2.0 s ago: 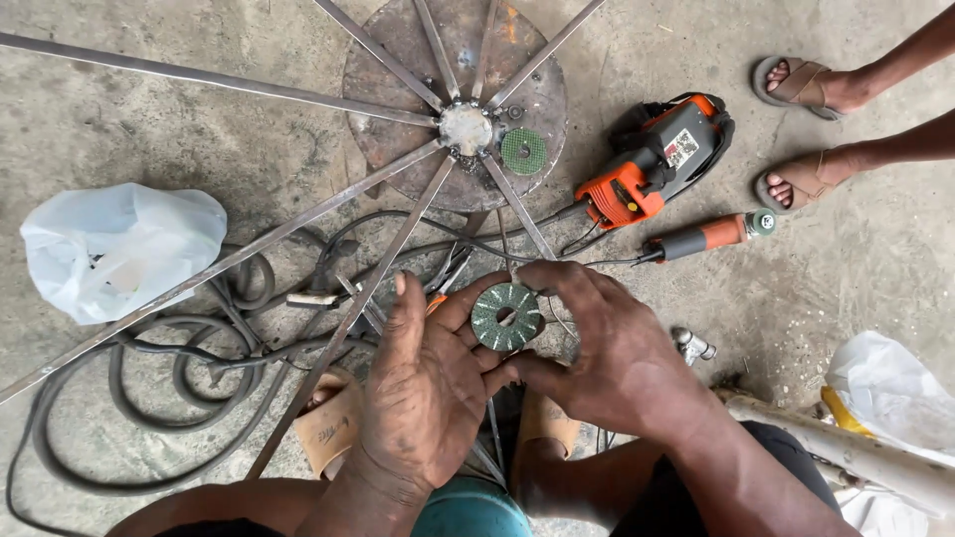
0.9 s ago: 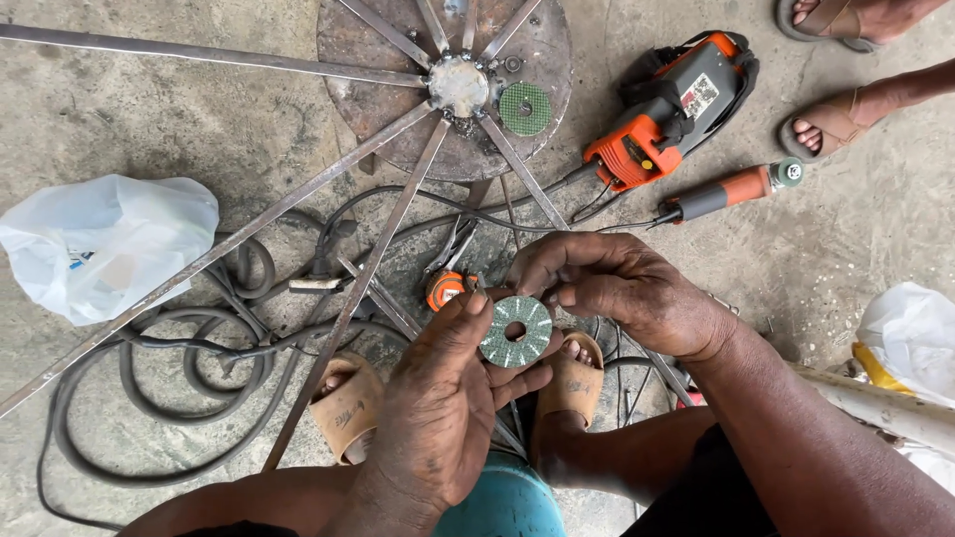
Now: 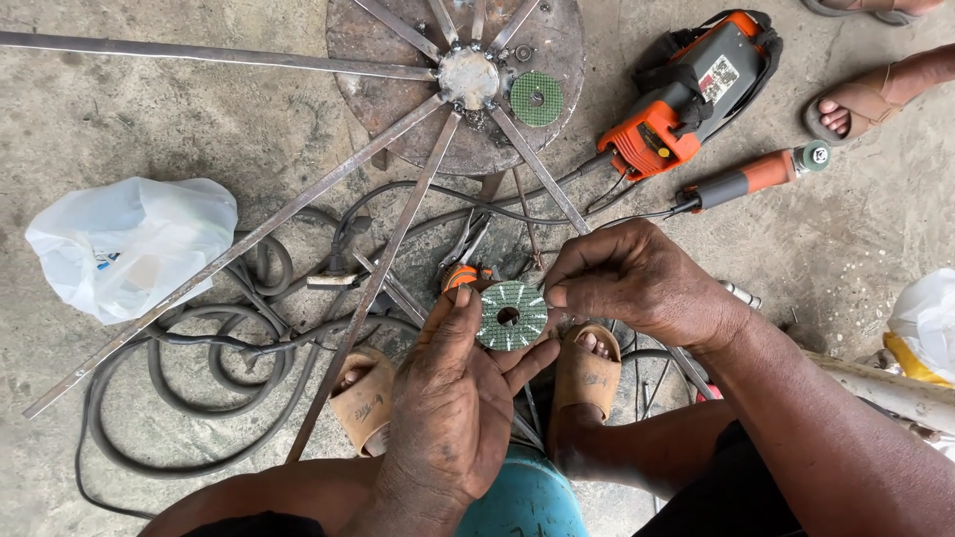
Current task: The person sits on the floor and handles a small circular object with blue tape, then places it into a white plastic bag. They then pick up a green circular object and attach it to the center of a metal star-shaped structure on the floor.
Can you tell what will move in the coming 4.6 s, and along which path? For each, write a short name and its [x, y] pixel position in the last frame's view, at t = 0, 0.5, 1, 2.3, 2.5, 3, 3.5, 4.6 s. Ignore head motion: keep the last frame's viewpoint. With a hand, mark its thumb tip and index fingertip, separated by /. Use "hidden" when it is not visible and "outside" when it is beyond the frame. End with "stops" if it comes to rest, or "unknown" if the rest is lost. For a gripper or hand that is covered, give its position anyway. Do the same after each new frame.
green abrasive disc with white radial marks: [507, 315] [546, 350] [544, 308] [554, 341] [606, 353] [566, 363] [534, 375] [535, 374]
left hand: [463, 299]/[480, 278] [509, 305]/[515, 309] [394, 236]/[409, 235] [484, 286]/[503, 293] [542, 336]/[557, 329] [537, 340]/[547, 344] [515, 337]/[505, 364] [526, 332]/[504, 363]
right hand: [548, 299]/[547, 305] [553, 279]/[552, 291] [554, 335]/[543, 305] [595, 351]/[527, 358] [662, 351]/[574, 392] [612, 351]/[535, 400] [597, 314]/[562, 308] [591, 323]/[557, 328]

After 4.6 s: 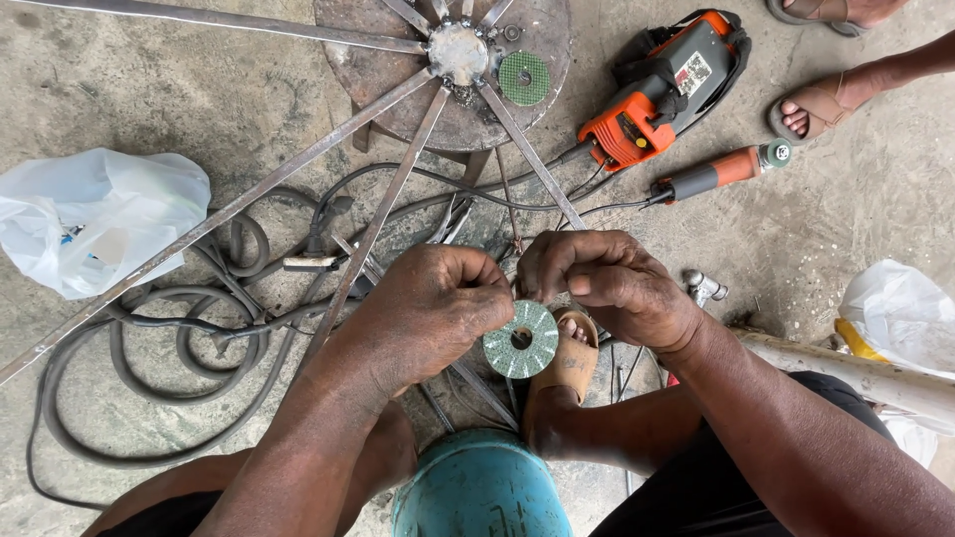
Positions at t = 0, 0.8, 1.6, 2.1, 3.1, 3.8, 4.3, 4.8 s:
green abrasive disc with white radial marks: [521, 339] [501, 305] [498, 296] [502, 296] [499, 298] [518, 287] [524, 288] [513, 294]
left hand: [513, 299]/[491, 328] [477, 272]/[470, 298] [471, 270]/[463, 286] [473, 273]/[471, 290] [475, 268]/[470, 290] [493, 260]/[490, 270] [496, 269]/[494, 274] [492, 269]/[486, 284]
right hand: [576, 288]/[542, 295] [583, 321]/[545, 315] [556, 364]/[513, 340] [531, 367]/[483, 339] [564, 308]/[541, 268] [532, 332]/[520, 247] [537, 329]/[522, 252] [547, 325]/[519, 253]

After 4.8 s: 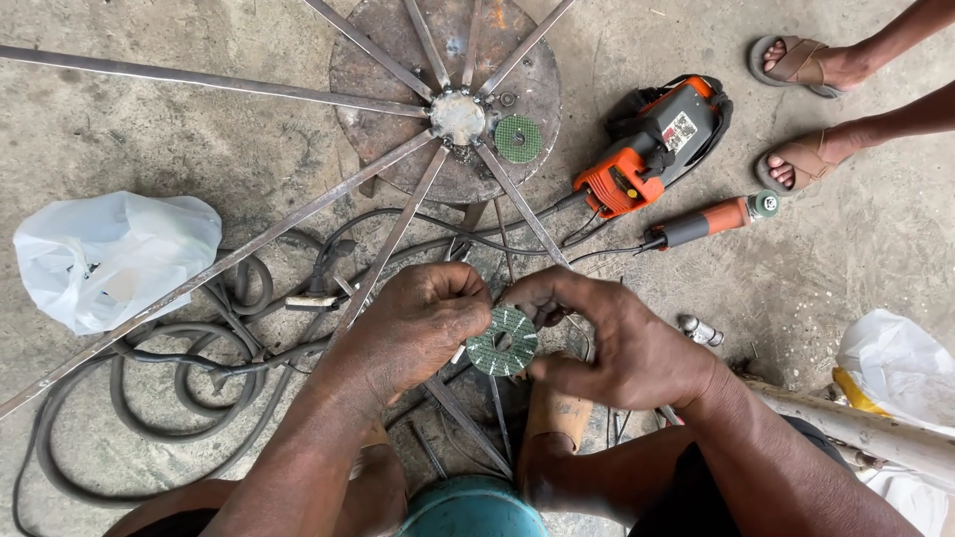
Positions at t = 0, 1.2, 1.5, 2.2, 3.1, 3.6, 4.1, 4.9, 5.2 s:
green abrasive disc with white radial marks: [501, 340] [509, 356] [509, 358] [500, 343] [493, 320] [491, 311] stops
left hand: [481, 315]/[475, 330] [512, 328]/[494, 351] [513, 330]/[497, 353] [496, 316]/[479, 337] [476, 299]/[472, 314] [470, 294]/[471, 306] [473, 294]/[470, 303] [483, 304]/[484, 312] [473, 303]/[481, 309]
right hand: [533, 371]/[507, 302] [518, 328]/[508, 296] [522, 336]/[500, 300] [538, 332]/[513, 289] [531, 350]/[505, 285] [511, 354]/[498, 279] [495, 352]/[491, 276] [481, 327]/[490, 275] [517, 305]/[513, 253]

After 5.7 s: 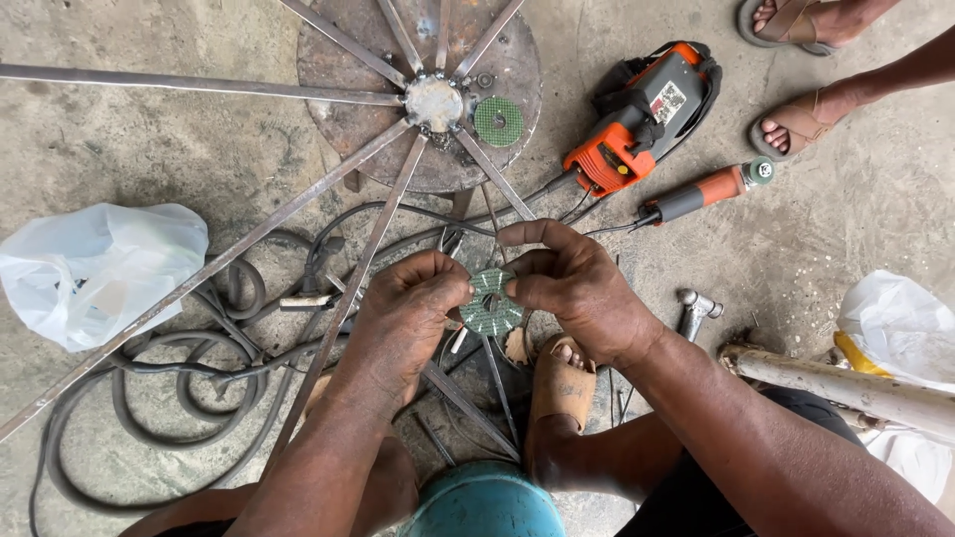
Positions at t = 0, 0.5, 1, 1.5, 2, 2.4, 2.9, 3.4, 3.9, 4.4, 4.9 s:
green abrasive disc with white radial marks: [491, 301] [697, 119] [729, 221] [507, 138] [445, 105] [443, 108] [437, 109] stops
left hand: [465, 288]/[467, 291] [353, 222]/[351, 202] [359, 264]/[356, 276] [383, 202]/[366, 193] [366, 206]/[353, 196] [364, 211]/[350, 199] [370, 212]/[357, 204] [373, 216]/[362, 206] [373, 216]/[364, 208] [372, 217]/[363, 209] [378, 220]/[369, 214]
right hand: [506, 294]/[499, 241] [726, 118]/[752, 77] [751, 228]/[753, 208] [528, 133]/[530, 106] [455, 122]/[454, 77] [455, 142]/[452, 83] [450, 137]/[443, 77] [446, 134]/[444, 78] [445, 138]/[441, 81] [457, 135]/[445, 71] [449, 138]/[438, 75]

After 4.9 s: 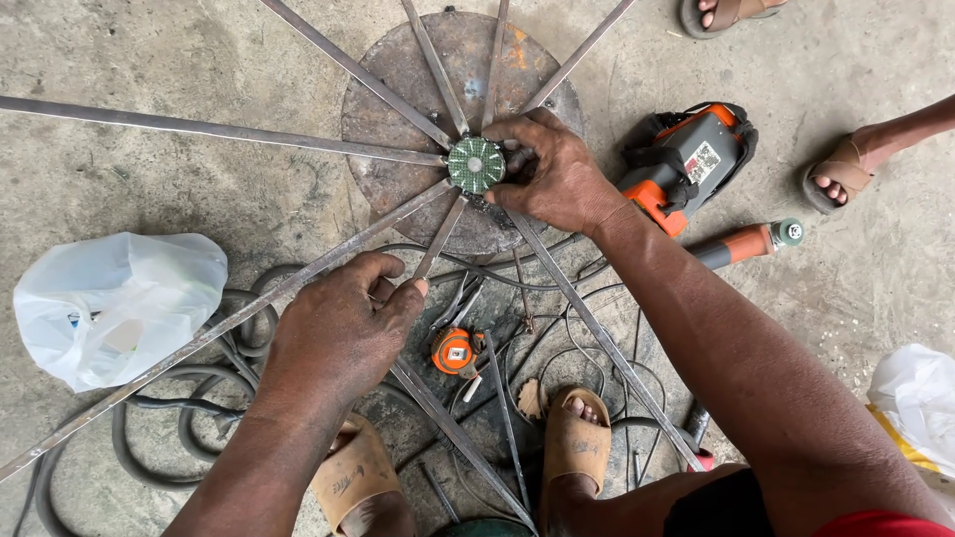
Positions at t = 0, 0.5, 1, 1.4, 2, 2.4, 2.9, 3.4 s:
right hand: [489, 195]/[484, 133] [482, 193]/[479, 136] [487, 189]/[479, 132] [487, 191]/[478, 135] [488, 195]/[478, 137] [494, 203]/[487, 141] [533, 174]/[496, 134] [521, 173]/[492, 135]

